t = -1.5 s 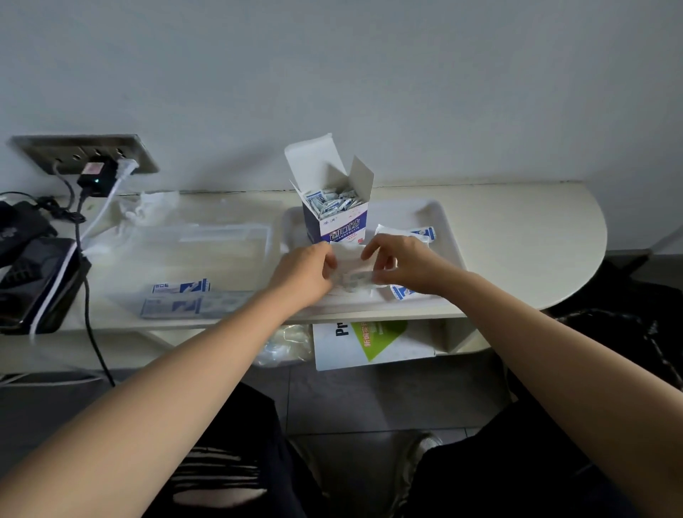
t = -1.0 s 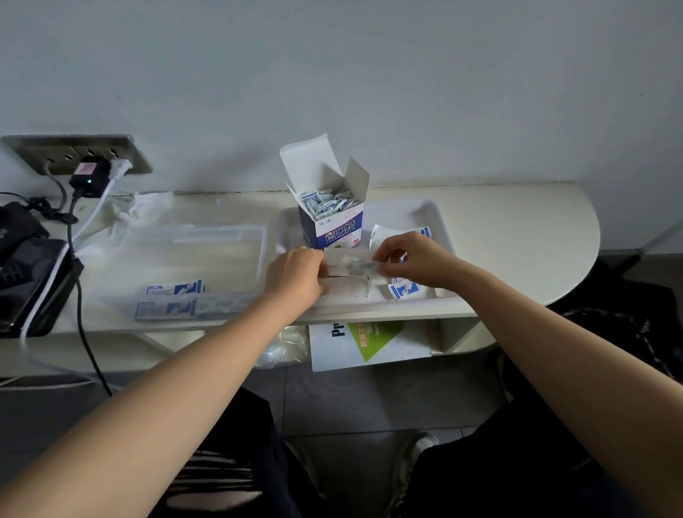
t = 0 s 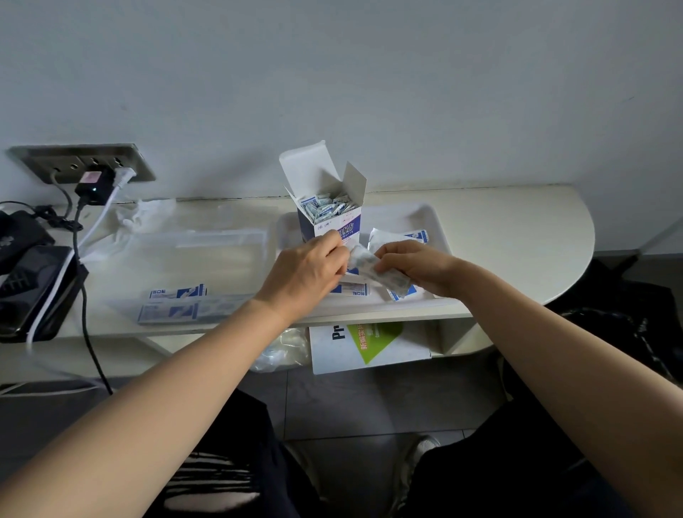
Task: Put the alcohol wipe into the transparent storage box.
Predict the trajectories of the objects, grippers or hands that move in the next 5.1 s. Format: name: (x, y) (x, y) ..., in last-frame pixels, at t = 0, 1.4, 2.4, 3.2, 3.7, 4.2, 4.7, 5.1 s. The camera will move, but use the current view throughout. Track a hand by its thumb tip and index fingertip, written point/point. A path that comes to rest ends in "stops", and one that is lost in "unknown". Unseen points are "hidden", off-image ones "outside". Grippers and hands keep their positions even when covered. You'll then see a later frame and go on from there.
stack of white-backed wipe packets: (376, 267) (383, 270) (377, 266) (369, 270) (373, 256) (388, 248) (385, 233) (365, 250)
left hand: (331, 269)/(334, 271) (374, 277)/(373, 271) (358, 266)/(360, 267) (351, 269)/(353, 271) (336, 269)/(331, 255) (338, 272)/(326, 255) (314, 268)/(320, 268) (333, 262)/(336, 272)
right hand: (378, 268)/(376, 269) (401, 274)/(394, 273) (447, 236)/(459, 244) (390, 267)/(386, 248) (393, 259)/(390, 264) (405, 256)/(399, 264) (397, 248)/(391, 252) (377, 261)/(371, 264)

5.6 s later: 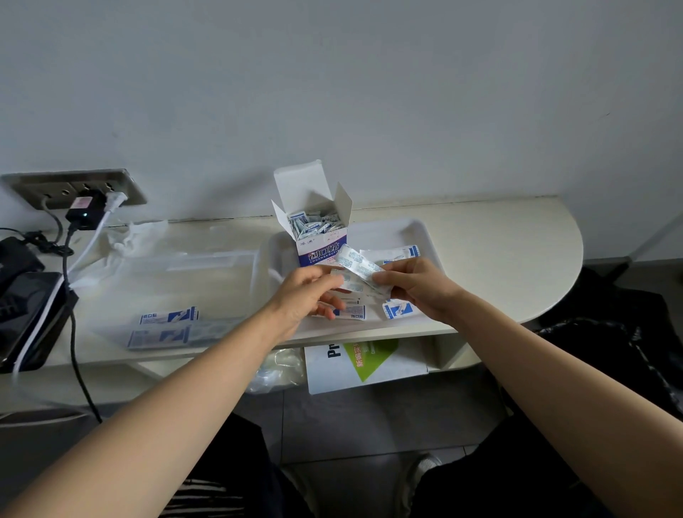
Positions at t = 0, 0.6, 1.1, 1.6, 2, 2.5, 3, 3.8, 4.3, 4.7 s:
stack of white-backed wipe packets: (361, 270) (352, 284) (348, 290) (360, 267) (372, 267) (368, 267) (377, 248) (371, 250) (364, 254) (353, 275)
left hand: (341, 281)/(346, 280) (328, 273)/(336, 279) (334, 287)/(338, 285) (315, 284)/(319, 271) (321, 289)/(311, 273) (320, 292)/(299, 279) (323, 277)/(318, 277) (314, 289)/(319, 286) (337, 264)/(338, 271) (330, 280)/(337, 273)
right hand: (372, 278)/(368, 281) (375, 284)/(375, 293) (367, 283)/(358, 278) (377, 271)/(375, 272) (384, 274)/(387, 279) (379, 273)/(378, 280) (381, 264)/(375, 268) (376, 269)/(373, 272) (373, 273)/(367, 277) (370, 287)/(366, 286)

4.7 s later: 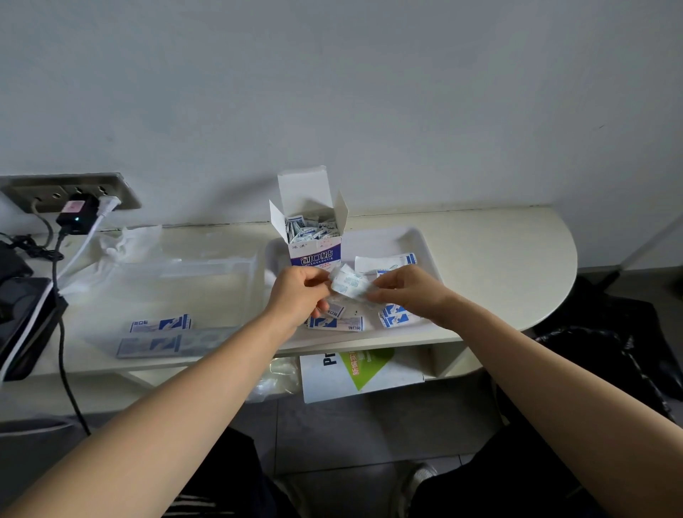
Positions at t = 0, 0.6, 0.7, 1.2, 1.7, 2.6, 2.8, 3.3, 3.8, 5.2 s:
stack of white-backed wipe packets: (351, 283) (328, 297) (328, 296) (332, 303) (337, 297) (333, 296) (333, 295) (335, 293) (337, 284) (177, 301)
left hand: (328, 288)/(335, 281) (311, 301)/(315, 290) (313, 300)/(316, 289) (319, 304)/(317, 293) (328, 287)/(318, 294) (314, 289)/(317, 289) (312, 287)/(315, 286) (314, 286)/(316, 293) (313, 276)/(314, 283) (160, 290)/(157, 292)
right hand: (368, 296)/(364, 295) (345, 296)/(339, 293) (347, 296)/(340, 291) (352, 303)/(346, 296) (352, 299)/(349, 292) (351, 293)/(348, 290) (351, 294)/(349, 288) (355, 294)/(356, 291) (354, 283)/(359, 282) (189, 293)/(184, 285)

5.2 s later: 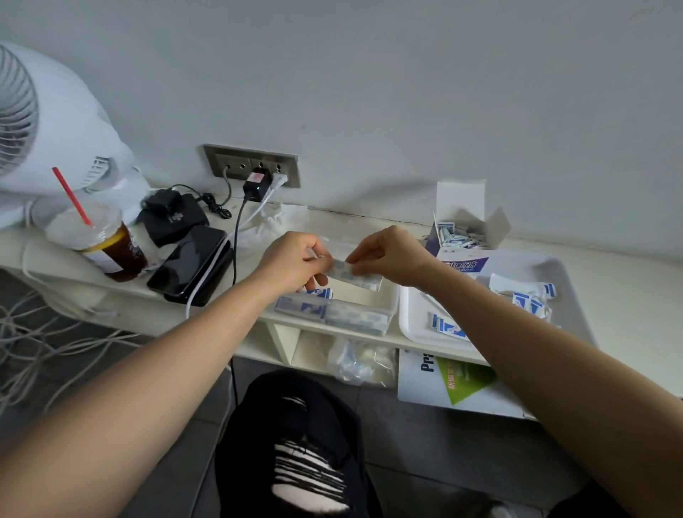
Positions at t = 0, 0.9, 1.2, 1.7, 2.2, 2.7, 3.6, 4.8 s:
stack of white-backed wipe packets: (351, 274) (362, 300) stops
left hand: (331, 261)/(328, 263) (355, 290)/(352, 287) (347, 297)/(343, 291) (350, 295)/(355, 294) (373, 261)/(371, 272) (459, 313)/(471, 308) (452, 303)/(456, 299) (445, 319)/(446, 301)
right hand: (353, 270)/(349, 262) (384, 274)/(377, 268) (385, 274)/(377, 269) (387, 274)/(378, 271) (412, 266)/(407, 270) (525, 318)/(514, 315) (473, 336)/(480, 323) (465, 328)/(470, 316)

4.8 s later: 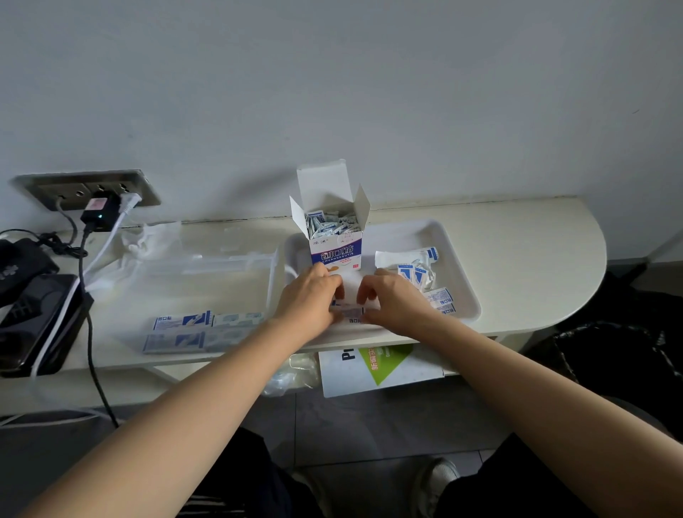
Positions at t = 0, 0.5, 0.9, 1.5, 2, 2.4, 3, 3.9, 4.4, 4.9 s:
small stack of blue-and-white wipe packets: (351, 311) (350, 301) (352, 300) (351, 301) (352, 300) (298, 272) (204, 285) (184, 323) stops
left hand: (337, 310)/(335, 292) (330, 304)/(334, 288) (329, 304)/(336, 291) (337, 305)/(340, 296) (339, 297)/(340, 296) (280, 267)/(286, 266) (189, 281)/(176, 282) (129, 287)/(127, 273) (127, 287)/(127, 273) (128, 269)/(126, 257)
right hand: (356, 315)/(360, 300) (374, 304)/(367, 291) (373, 306)/(371, 294) (364, 305)/(362, 299) (368, 303)/(370, 301) (319, 271)/(311, 266) (217, 279)/(208, 273) (202, 315)/(200, 310) (206, 310)/(201, 305) (189, 293)/(185, 293)

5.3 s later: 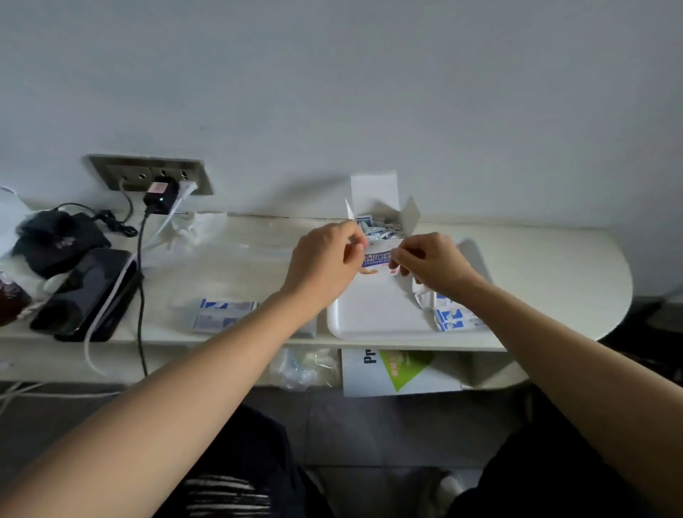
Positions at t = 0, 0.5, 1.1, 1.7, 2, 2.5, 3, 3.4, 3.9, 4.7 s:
bunch of blue-and-white wipe packets: (454, 315) (459, 312) (459, 309) (458, 309) (457, 313) (458, 313) (456, 316) (456, 312) (393, 305) (393, 293)
left hand: (356, 243)/(362, 244) (436, 310)/(437, 298) (437, 291)/(442, 284) (441, 296)/(448, 293) (451, 302)/(451, 303) (444, 306)/(441, 298) (437, 312)/(436, 301) (444, 305)/(437, 302) (372, 307)/(377, 298) (373, 289)/(378, 290)
right hand: (396, 253)/(393, 268) (458, 318)/(458, 301) (462, 315)/(459, 304) (466, 318)/(464, 309) (467, 316)/(462, 310) (467, 318)/(465, 314) (463, 317)/(460, 312) (460, 317)/(457, 308) (402, 318)/(402, 304) (404, 301)/(406, 299)

